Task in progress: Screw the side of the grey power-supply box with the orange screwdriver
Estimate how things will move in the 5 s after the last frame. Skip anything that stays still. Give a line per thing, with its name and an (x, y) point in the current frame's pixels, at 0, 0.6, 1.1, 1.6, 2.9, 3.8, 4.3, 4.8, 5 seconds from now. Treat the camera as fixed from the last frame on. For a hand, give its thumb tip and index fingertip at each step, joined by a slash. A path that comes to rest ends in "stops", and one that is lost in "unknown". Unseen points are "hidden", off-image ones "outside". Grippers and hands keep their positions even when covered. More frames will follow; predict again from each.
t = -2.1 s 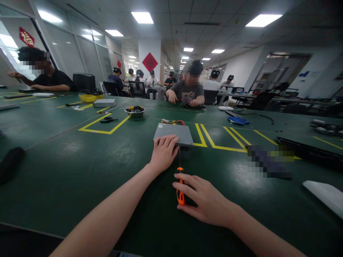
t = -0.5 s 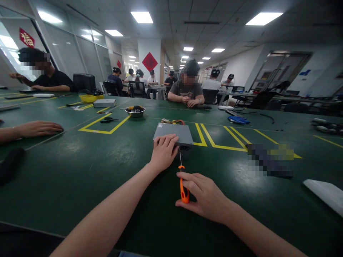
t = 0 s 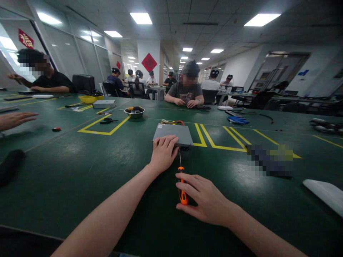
orange and black screwdriver: (182, 181) (182, 181) (182, 182) (181, 182) (180, 181) (196, 182) (197, 178) (200, 177) (201, 176)
right hand: (179, 206)/(176, 187) (181, 205)/(175, 188) (181, 208)/(177, 188) (181, 208)/(175, 189) (179, 206)/(172, 190) (195, 202)/(190, 190) (198, 197)/(192, 185) (202, 194)/(195, 183) (201, 195)/(196, 183)

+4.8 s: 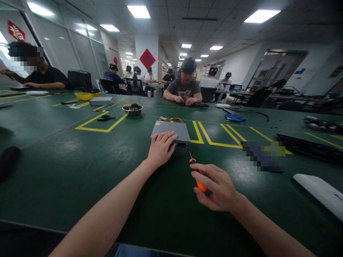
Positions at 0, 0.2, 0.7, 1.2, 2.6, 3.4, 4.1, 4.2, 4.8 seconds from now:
orange and black screwdriver: (196, 171) (196, 170) (196, 172) (195, 172) (193, 173) (190, 172) (190, 174) stops
right hand: (197, 188)/(191, 177) (196, 188)/(192, 177) (196, 188)/(191, 178) (196, 188)/(191, 179) (189, 195)/(192, 180) (190, 193)/(182, 181) (186, 198)/(188, 184) (188, 195)/(182, 182) (187, 193)/(185, 180)

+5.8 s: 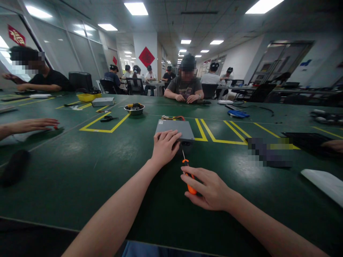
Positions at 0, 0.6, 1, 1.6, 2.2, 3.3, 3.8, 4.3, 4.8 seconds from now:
left hand: (179, 142)/(182, 135) (179, 142)/(182, 135) (177, 142)/(182, 135) (182, 147)/(182, 143) (179, 147)/(184, 143) (176, 145)/(181, 136) stops
right hand: (188, 193)/(183, 180) (186, 192)/(181, 178) (183, 196)/(181, 174) (184, 193)/(176, 180) (186, 190)/(184, 183) (181, 195)/(176, 183) (184, 194)/(177, 183) (182, 197)/(180, 184) (185, 193)/(182, 180)

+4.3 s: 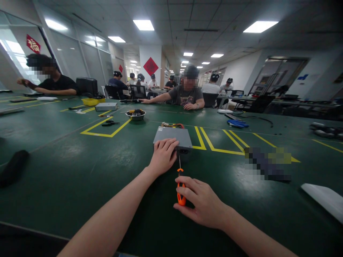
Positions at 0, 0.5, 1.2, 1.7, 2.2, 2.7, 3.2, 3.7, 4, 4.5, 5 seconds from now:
orange and black screwdriver: (181, 183) (182, 181) (183, 180) (183, 182) (183, 181) (185, 181) (186, 181) (182, 182) (185, 181) (184, 181) (189, 179)
right hand: (178, 207)/(176, 193) (181, 203)/(178, 188) (181, 203)/(179, 189) (180, 205)/(180, 191) (179, 205)/(182, 190) (182, 201)/(181, 187) (181, 201)/(183, 189) (179, 207)/(180, 188) (181, 202)/(181, 187) (181, 203)/(180, 186) (184, 200)/(187, 185)

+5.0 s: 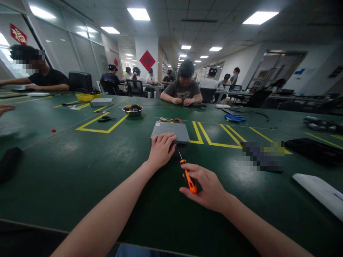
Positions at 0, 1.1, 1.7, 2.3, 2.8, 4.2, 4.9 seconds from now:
orange and black screwdriver: (186, 172) (197, 173) (191, 171) (194, 171) (189, 171) stops
right hand: (182, 192)/(185, 178) (198, 188)/(191, 178) (189, 192)/(188, 175) (191, 187)/(193, 176) (189, 191)/(186, 175) stops

